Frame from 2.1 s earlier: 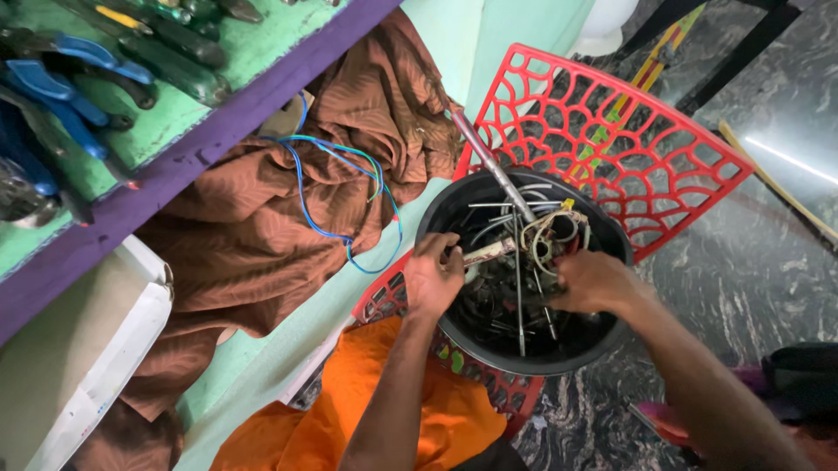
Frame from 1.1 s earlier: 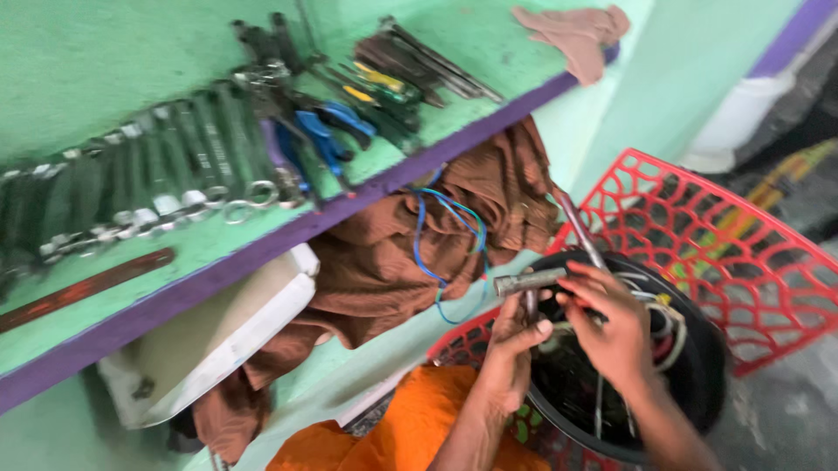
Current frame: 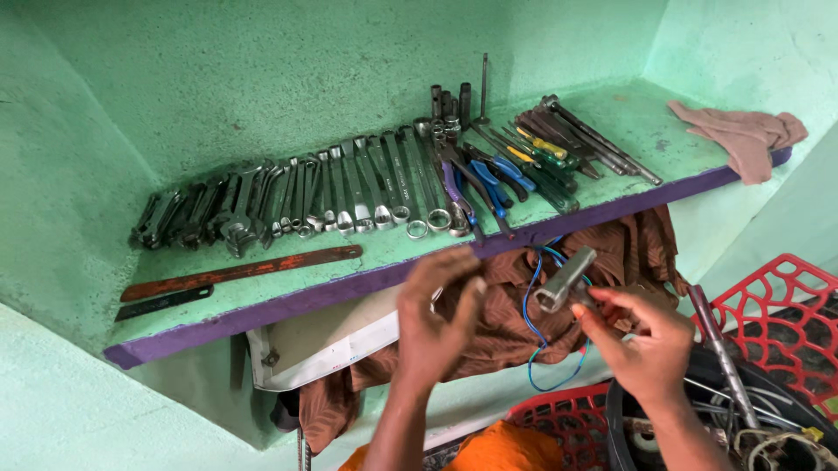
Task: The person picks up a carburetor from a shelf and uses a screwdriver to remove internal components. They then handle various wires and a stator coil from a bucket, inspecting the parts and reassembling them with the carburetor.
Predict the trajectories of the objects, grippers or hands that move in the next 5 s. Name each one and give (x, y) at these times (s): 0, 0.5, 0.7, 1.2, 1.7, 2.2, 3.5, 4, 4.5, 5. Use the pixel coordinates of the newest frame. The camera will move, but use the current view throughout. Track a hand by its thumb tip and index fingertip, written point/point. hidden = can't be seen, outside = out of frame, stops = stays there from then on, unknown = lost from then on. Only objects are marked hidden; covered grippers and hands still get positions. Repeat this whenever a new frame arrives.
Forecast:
T-shaped tubular socket spanner: (566, 280) (531, 139) (496, 117) (477, 115) (477, 117) (486, 112) stops
left hand: (486, 293)/(483, 265) (420, 185)/(406, 157) (418, 186)/(403, 160) (419, 182)/(409, 170) (421, 181)/(414, 176) (432, 197)/(424, 201) (668, 393)/(641, 406) (675, 408)/(654, 418) (675, 403)/(657, 414) (672, 405)/(650, 416)
right hand: (582, 307)/(595, 288) (546, 162)/(556, 143) (510, 126)/(516, 115) (496, 119)/(493, 110) (487, 124)/(497, 119) (577, 185)/(579, 181) outside outside outside outside

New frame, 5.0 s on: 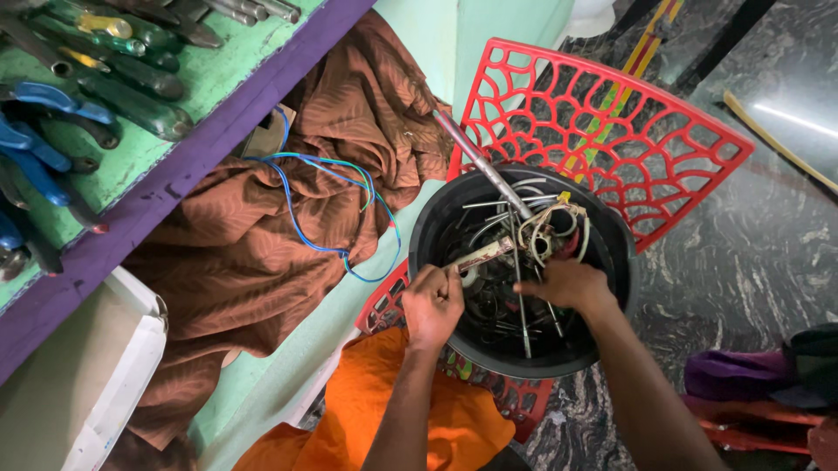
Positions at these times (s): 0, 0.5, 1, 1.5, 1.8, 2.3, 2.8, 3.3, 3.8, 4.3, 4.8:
bunch of long T-handle wrenches: (519, 277) (520, 278) (519, 271) (525, 262) (511, 274) (501, 272) (440, 291) (392, 304) (272, 354) outside outside
left hand: (454, 268)/(443, 290) (454, 271)/(442, 293) (451, 273)/(442, 293) (452, 272)/(441, 293) (453, 273)/(440, 296) (457, 280)/(447, 292) (449, 281)/(455, 260) (404, 291)/(393, 300) (296, 375)/(241, 342) outside outside
right hand: (517, 291)/(555, 290) (508, 312)/(534, 303) (519, 306)/(528, 286) (524, 289)/(519, 282) (538, 296)/(523, 294) (529, 305)/(497, 291) (484, 336)/(464, 316) (456, 347)/(451, 327) (393, 363)/(379, 335) (251, 458)/(253, 440) outside

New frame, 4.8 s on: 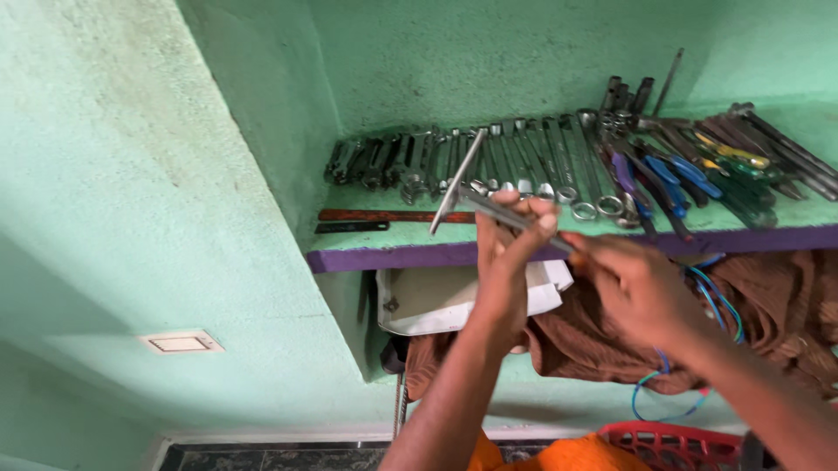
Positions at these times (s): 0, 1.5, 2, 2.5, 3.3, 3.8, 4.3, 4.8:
bunch of long T-handle wrenches: (508, 217) (495, 126) (502, 140) (503, 136) (520, 145) stops
left hand: (544, 224)/(510, 196) (420, 192)/(400, 174) (420, 191)/(401, 174) (419, 192)/(401, 174) (421, 191)/(404, 176) (471, 238)/(449, 213) (670, 375)/(676, 337) outside
right hand: (592, 267)/(569, 232) (528, 141)/(526, 127) (538, 143)/(532, 132) (535, 137)/(532, 123) (539, 130)/(533, 124) (702, 224)/(702, 216) outside outside

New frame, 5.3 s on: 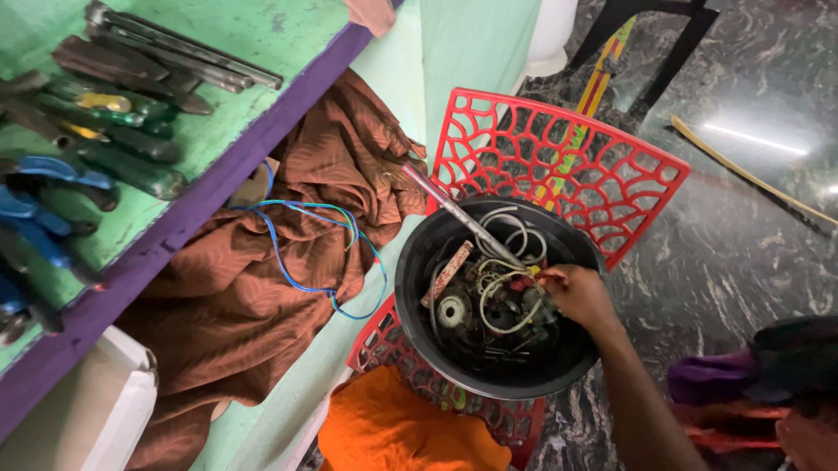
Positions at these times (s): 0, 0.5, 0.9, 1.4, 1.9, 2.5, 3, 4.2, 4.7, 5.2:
small open-ended spanner: hidden hidden hidden hidden hidden (492, 281) (431, 309) outside outside outside
stator coil with looped wires: (505, 294) (505, 294) (505, 294) (493, 274) (472, 266) (478, 287) stops
left hand: outside/(525, 431) (524, 420)/(536, 369) (510, 335)/(520, 300) (474, 311)/(499, 285) (472, 305)/(479, 285) (478, 294)/(475, 271) (460, 334)/(449, 334) outside outside outside
right hand: (543, 282)/(542, 273) (541, 311)/(542, 286) (532, 289)/(542, 268) (517, 301)/(513, 297) (490, 307)/(498, 292) (523, 265)/(511, 265) (473, 274)/(445, 283) outside outside outside

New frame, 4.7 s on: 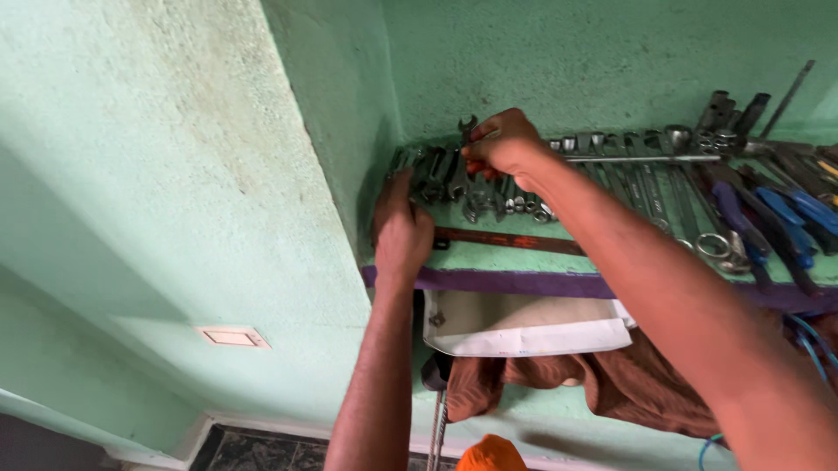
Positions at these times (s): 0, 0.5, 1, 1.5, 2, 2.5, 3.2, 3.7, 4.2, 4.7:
small open-ended spanner: (462, 157) (432, 168) (433, 178) (437, 177) hidden hidden hidden hidden hidden hidden
left hand: (413, 205)/(405, 166) (422, 214)/(412, 173) (423, 217)/(409, 176) (417, 204)/(410, 175) (482, 250)/(472, 215) (668, 379)/(655, 328) outside outside outside outside
right hand: (465, 149)/(469, 143) (433, 149)/(440, 145) (432, 156)/(446, 148) (435, 150)/(440, 145) (641, 346)/(637, 345) outside outside outside outside outside

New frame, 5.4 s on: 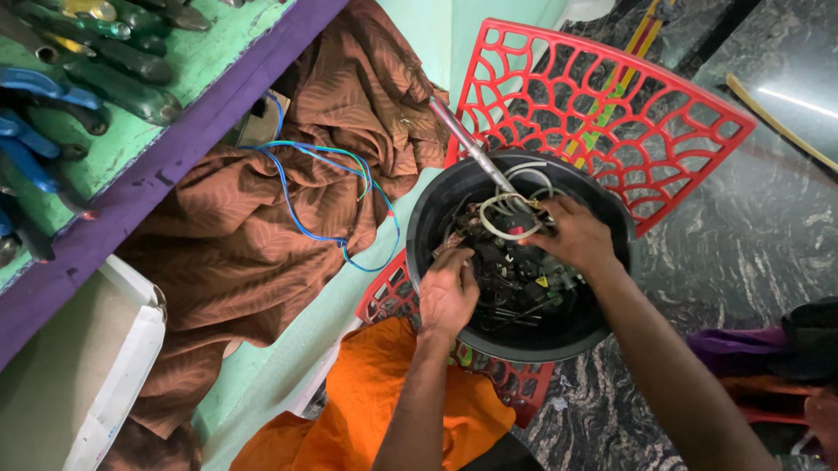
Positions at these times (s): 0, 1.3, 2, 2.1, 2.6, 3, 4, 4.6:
flat silver ring spanner: hidden hidden (527, 249) (533, 243) (561, 249) (508, 249) (306, 412) (193, 336)
stator coil with looped wires: (508, 216) (492, 225) (491, 235) stops
left hand: (464, 266)/(468, 251) (498, 293)/(479, 237) (495, 279)/(485, 259) (488, 276)/(483, 258) (483, 276)/(478, 264) (431, 264)/(451, 248) (207, 360)/(260, 369) outside
right hand: (523, 244)/(541, 202) (514, 235)/(521, 240) (520, 282)/(521, 278) (533, 281)/(541, 275) (584, 238)/(577, 239) (572, 245)/(558, 255) (338, 410)/(334, 387) (192, 345)/(203, 331)

